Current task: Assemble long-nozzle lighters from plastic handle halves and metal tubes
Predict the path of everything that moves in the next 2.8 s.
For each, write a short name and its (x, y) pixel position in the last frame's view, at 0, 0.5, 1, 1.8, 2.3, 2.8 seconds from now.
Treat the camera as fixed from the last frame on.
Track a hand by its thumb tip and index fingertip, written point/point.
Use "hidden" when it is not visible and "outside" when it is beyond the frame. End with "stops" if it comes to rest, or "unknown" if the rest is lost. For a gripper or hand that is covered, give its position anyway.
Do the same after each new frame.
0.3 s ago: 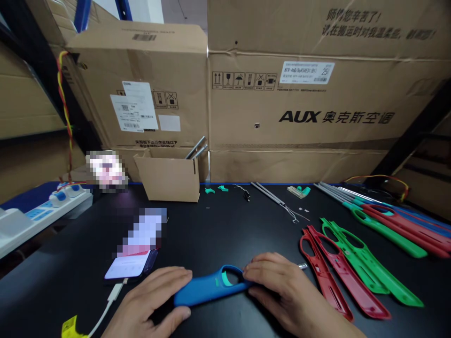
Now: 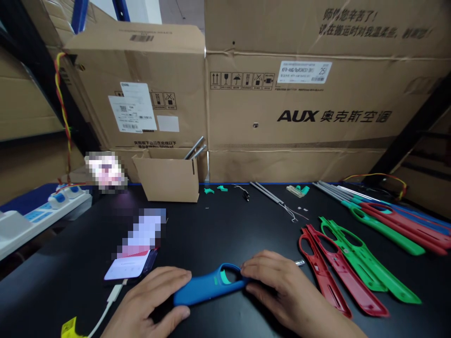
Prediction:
blue plastic handle half: (210, 285) (208, 287) (210, 289) (215, 288) (216, 285) (217, 276)
blue lighter body with metal tube: (223, 283) (221, 284) (221, 286) (219, 286) (216, 290) (218, 279)
left hand: (187, 305)/(192, 277) (186, 310)/(190, 282) (188, 312)/(193, 290) (199, 315)/(203, 294) (198, 305)/(207, 288) (204, 291)/(208, 276)
right hand: (248, 287)/(237, 280) (246, 287)/(234, 282) (248, 292)/(236, 285) (242, 292)/(233, 285) (236, 290)/(223, 274) (233, 277)/(226, 268)

